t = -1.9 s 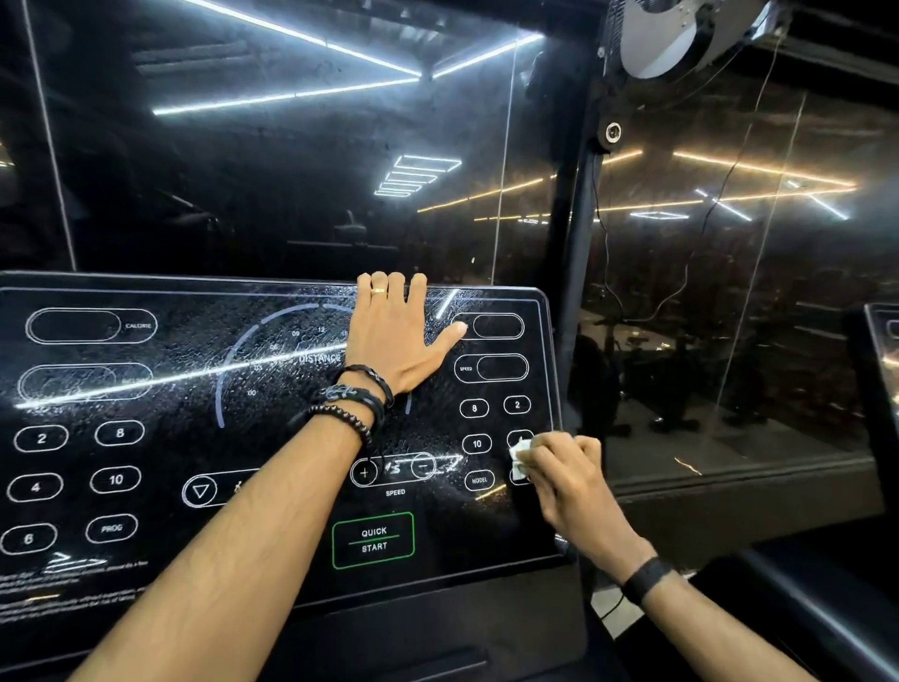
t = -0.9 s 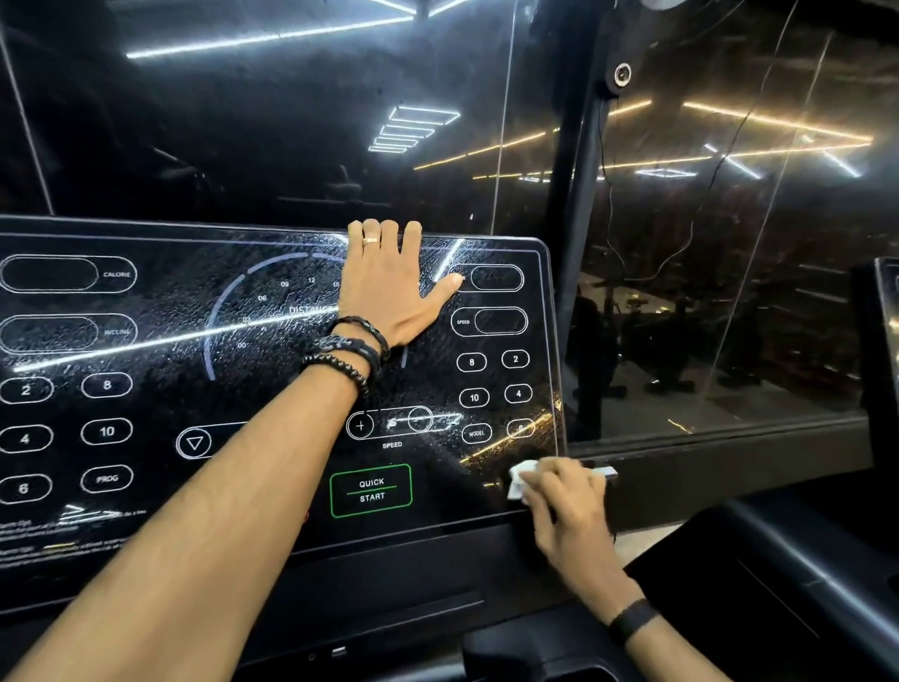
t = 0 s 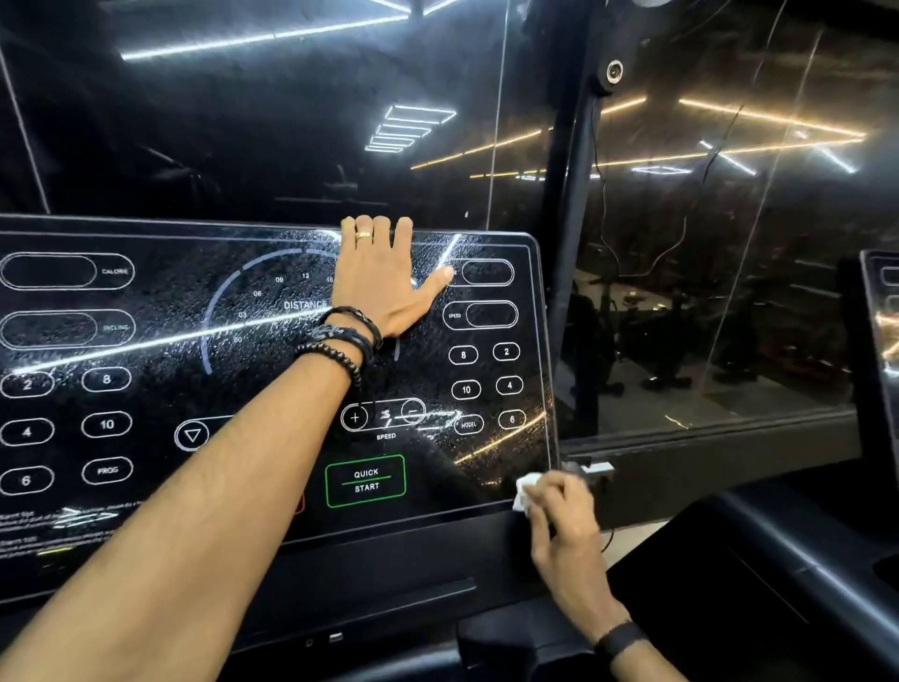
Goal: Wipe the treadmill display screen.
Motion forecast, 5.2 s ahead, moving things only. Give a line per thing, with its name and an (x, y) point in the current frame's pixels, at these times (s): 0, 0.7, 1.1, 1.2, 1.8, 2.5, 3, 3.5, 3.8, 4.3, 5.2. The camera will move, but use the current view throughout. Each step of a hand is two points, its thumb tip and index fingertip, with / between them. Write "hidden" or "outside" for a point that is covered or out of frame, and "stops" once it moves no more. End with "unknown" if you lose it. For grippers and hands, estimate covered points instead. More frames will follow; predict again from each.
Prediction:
crumpled white wipe: (527, 491) (482, 500) (471, 503) (496, 467) (477, 450) (476, 430) (455, 399) (402, 448) (406, 407) (354, 450) (409, 410)
left hand: (448, 269)/(396, 236) (395, 257)/(340, 235) (391, 254)/(340, 235) (390, 254)/(340, 235) (391, 261)/(338, 233) (393, 262)/(340, 232) (393, 263)/(340, 232) (389, 263)/(339, 230) (387, 261)/(342, 226) (336, 250)/(294, 230) (337, 252)/(295, 228)
right hand: (532, 501)/(523, 492) (492, 513)/(475, 504) (482, 505)/(468, 496) (504, 472)/(499, 460) (474, 457)/(474, 456) (480, 430)/(477, 424) (462, 409)/(453, 400) (425, 443)/(408, 420) (419, 413)/(402, 398) (390, 434)/(363, 430) (433, 419)/(407, 403)

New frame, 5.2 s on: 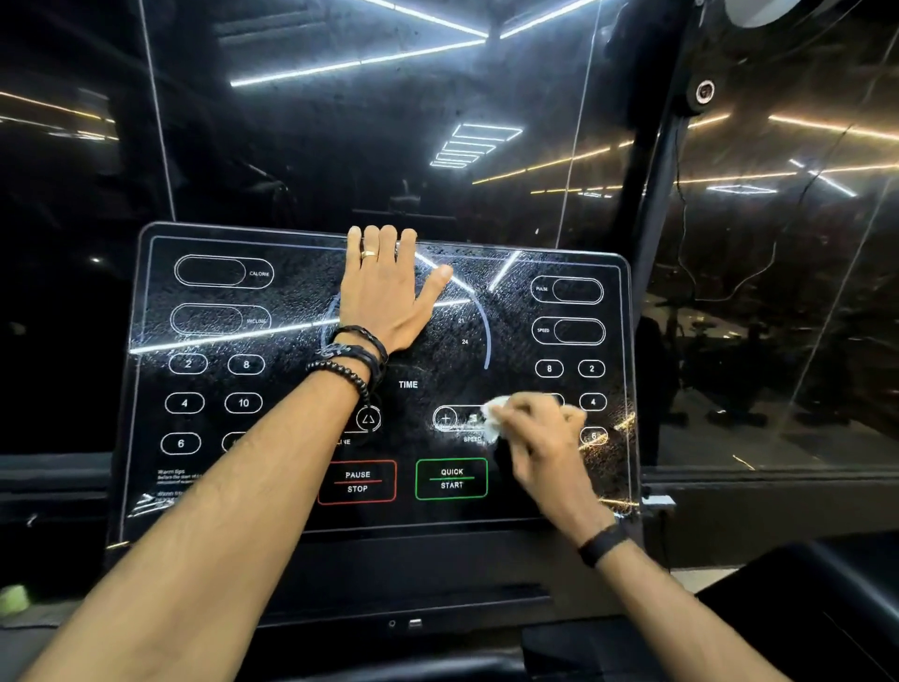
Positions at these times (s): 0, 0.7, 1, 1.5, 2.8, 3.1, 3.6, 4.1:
crumpled white wipe: (493, 416) (480, 518) (470, 528) (466, 541) (448, 500) (391, 540) (421, 495) (452, 450)
left hand: (441, 265)/(400, 241) (440, 266)/(400, 240) (439, 267)/(399, 238) (442, 268)/(397, 239) (365, 265)/(329, 238) (363, 263)/(319, 236) (358, 264)/(311, 238) (358, 263)/(311, 237)
right hand: (515, 428)/(493, 409) (507, 518)/(489, 499) (485, 539)/(470, 524) (486, 538)/(474, 524) (460, 512)/(448, 497) (420, 537)/(401, 531) (436, 502)/(426, 489) (461, 458)/(452, 442)

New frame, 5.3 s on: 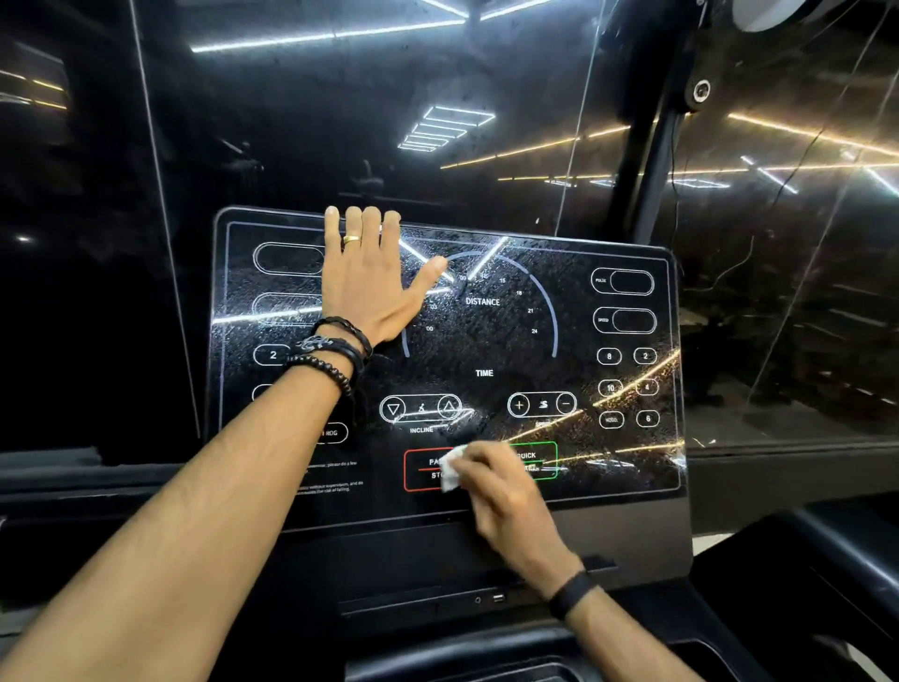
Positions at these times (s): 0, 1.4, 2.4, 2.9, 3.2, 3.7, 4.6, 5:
crumpled white wipe: (451, 467) (446, 450) (466, 397) (461, 445) (457, 466) (453, 470) (369, 525) (361, 517)
left hand: (439, 256)/(383, 225) (283, 363)/(213, 307) (256, 384)/(208, 324) (274, 387)/(205, 327) stops
right hand: (477, 451)/(464, 440) (469, 437)/(452, 432) (474, 405)/(465, 388) (469, 452)/(462, 431) (466, 468)/(464, 454) (464, 479)/(456, 464) (390, 515)/(376, 509) (386, 503)/(371, 489)

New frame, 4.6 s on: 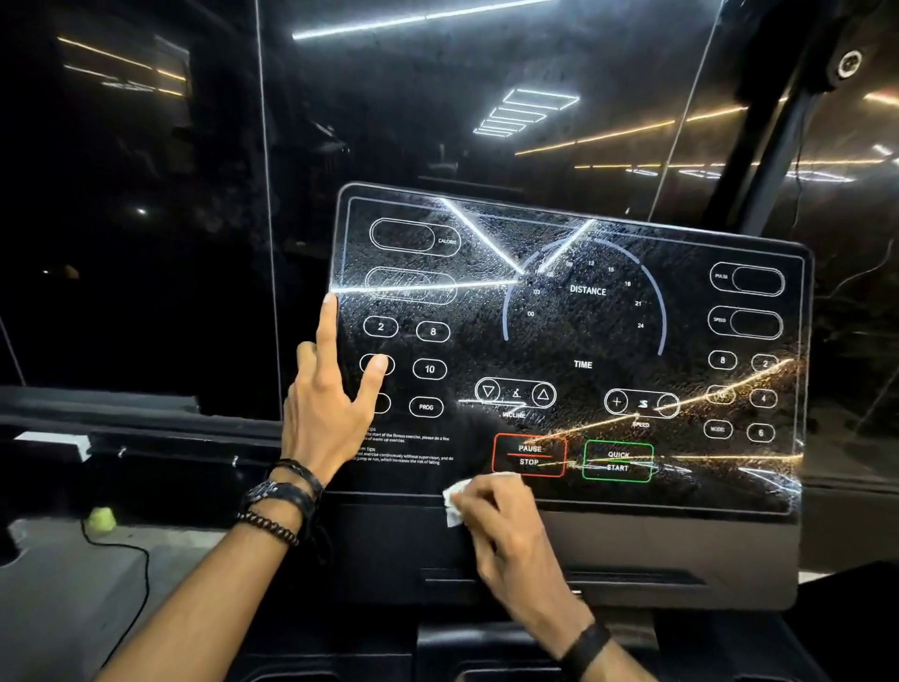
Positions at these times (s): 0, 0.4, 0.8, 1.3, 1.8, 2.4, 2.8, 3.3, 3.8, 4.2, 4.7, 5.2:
crumpled white wipe: (457, 501) (451, 492) (446, 481) (473, 447) (421, 489) (462, 416) (473, 391) (415, 390) (381, 448) (363, 425) (373, 412) (360, 430)
left hand: (381, 355)/(324, 296) (379, 356)/(324, 296) (386, 332)/(334, 270) (402, 232)/(365, 179) stops
right hand: (478, 494)/(465, 486) (474, 482)/(462, 466) (470, 477)/(458, 462) (482, 464)/(475, 444) (443, 488)/(431, 477) (463, 434)/(456, 416) (470, 410)/(463, 387) (428, 405)/(415, 386) (420, 451)/(398, 435) (400, 430)/(381, 411) (396, 430)/(372, 413) (381, 429)/(363, 413)

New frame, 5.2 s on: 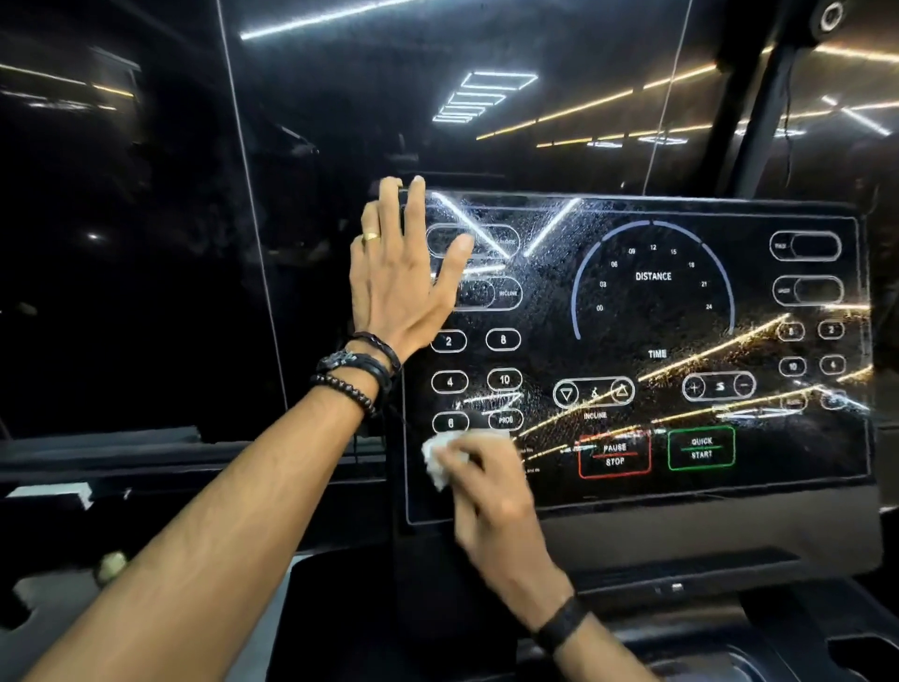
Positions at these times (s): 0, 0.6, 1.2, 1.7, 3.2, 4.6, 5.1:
crumpled white wipe: (440, 454) (409, 462) (498, 511) (551, 469) (458, 613) (629, 605) (753, 587)
left hand: (457, 236)/(411, 184) (457, 234)/(410, 181) (459, 236)/(411, 183) (460, 237)/(410, 183) (494, 351)/(470, 280) (595, 412)/(592, 337) (596, 413)/(593, 337)
right hand: (461, 450)/(440, 435) (431, 492)/(407, 477) (528, 507)/(512, 489) (569, 479)/(555, 461) (474, 609)/(459, 598) (653, 602)/(662, 594) (753, 585)/(758, 581)

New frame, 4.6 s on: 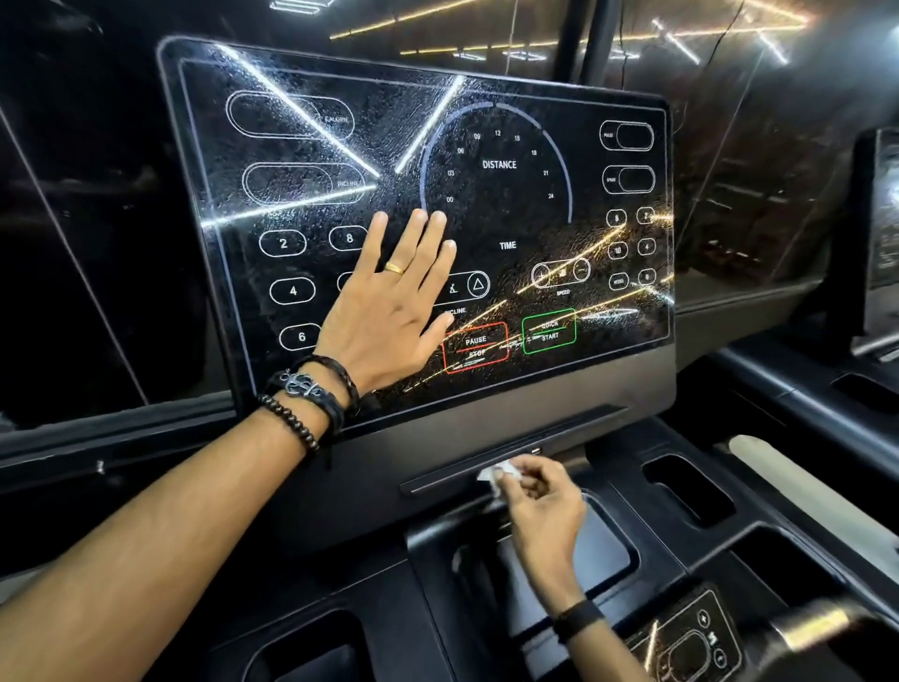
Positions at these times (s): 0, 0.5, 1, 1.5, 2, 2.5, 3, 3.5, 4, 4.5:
crumpled white wipe: (499, 475) (592, 438) (594, 438) (666, 395) (649, 365) (608, 386) (592, 382) (385, 466) (560, 416) (475, 447)
left hand: (454, 308)/(444, 231) (454, 309)/(445, 231) (486, 307)/(488, 234) (494, 314)/(493, 240) stops
right hand: (517, 468)/(524, 459) (591, 437)/(595, 433) (606, 430)/(607, 428) (661, 388)/(663, 390) (643, 378)/(644, 371) (617, 391)/(615, 386) (601, 378)/(600, 377) (401, 475)/(385, 462) (563, 425)/(553, 426) (486, 451)/(491, 462)

